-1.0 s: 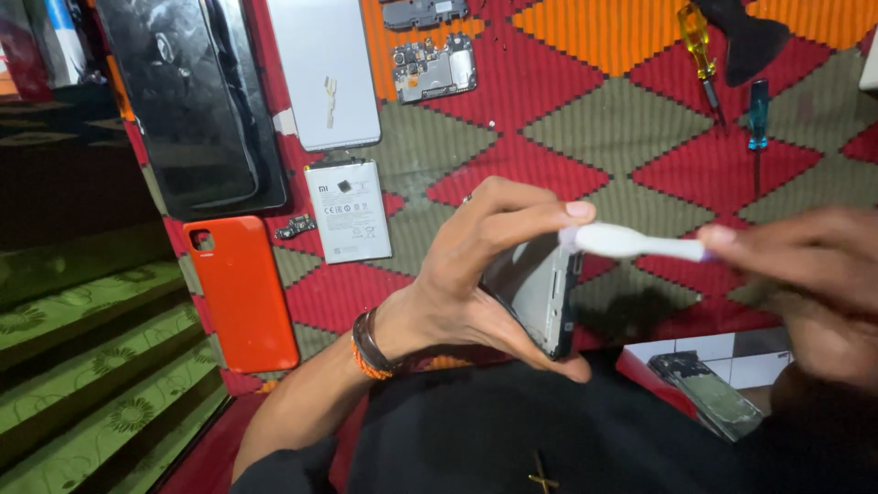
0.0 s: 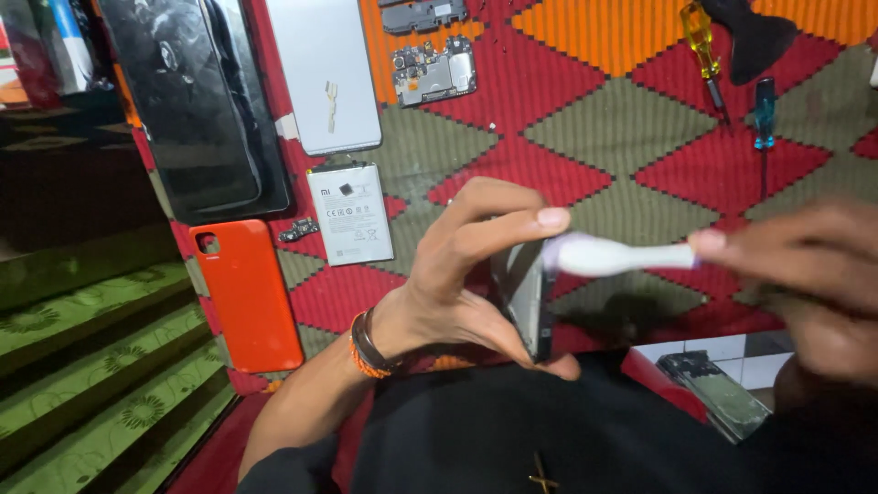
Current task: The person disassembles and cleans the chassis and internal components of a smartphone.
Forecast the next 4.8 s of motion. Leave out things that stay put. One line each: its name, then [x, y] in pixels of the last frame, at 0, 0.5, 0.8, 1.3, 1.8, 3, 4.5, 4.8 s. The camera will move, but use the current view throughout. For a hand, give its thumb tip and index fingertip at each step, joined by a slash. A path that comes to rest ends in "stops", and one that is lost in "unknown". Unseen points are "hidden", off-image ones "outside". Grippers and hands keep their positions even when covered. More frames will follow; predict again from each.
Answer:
smartphone chassis frame: [528, 295] [525, 269] [520, 268] [520, 269] [524, 274] [517, 278] [515, 284] [516, 269]
white and purple toothbrush: [683, 255] [645, 243] [648, 197] [655, 212] [661, 204] [654, 232] [663, 217] [650, 280]
left hand: [570, 371]/[553, 212] [570, 341]/[529, 195] [571, 338]/[525, 195] [573, 338]/[528, 194] [570, 343]/[531, 193] [568, 348]/[530, 202] [566, 349]/[526, 202] [568, 347]/[522, 206]
right hand: [745, 318]/[697, 301] [744, 239]/[662, 240] [741, 215]/[665, 220] [746, 263]/[698, 243] [760, 267]/[670, 242] [723, 250]/[653, 245] [758, 262]/[680, 244] [748, 297]/[675, 256]

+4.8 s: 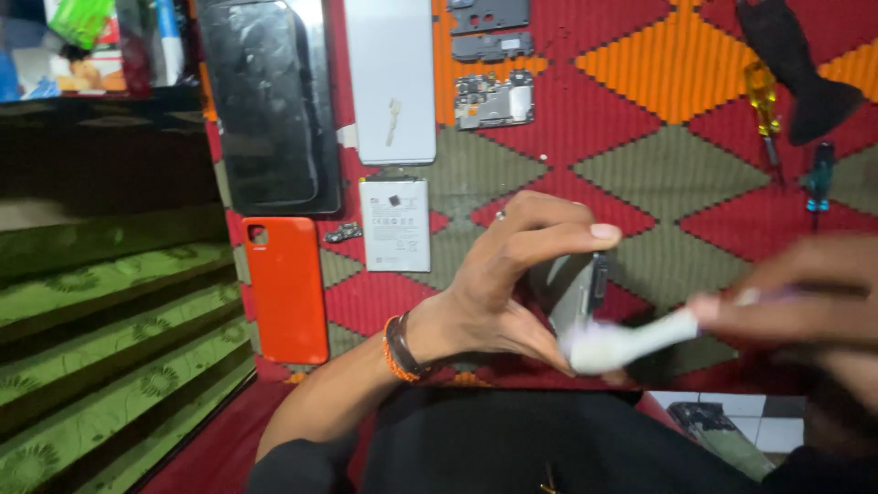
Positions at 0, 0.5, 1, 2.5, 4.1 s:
smartphone chassis frame: [573, 292] [576, 296] [583, 304] [555, 142] [611, 179]
white and purple toothbrush: [690, 322] [685, 344] [720, 270] [664, 143] [768, 108]
left hand: [612, 375]/[593, 234] [609, 373]/[596, 237] [614, 359]/[615, 227] [542, 218]/[542, 148] outside
right hand: [791, 354]/[720, 302] [783, 327]/[711, 286] [779, 325]/[745, 268] [655, 200]/[643, 177] [691, 146]/[698, 146]

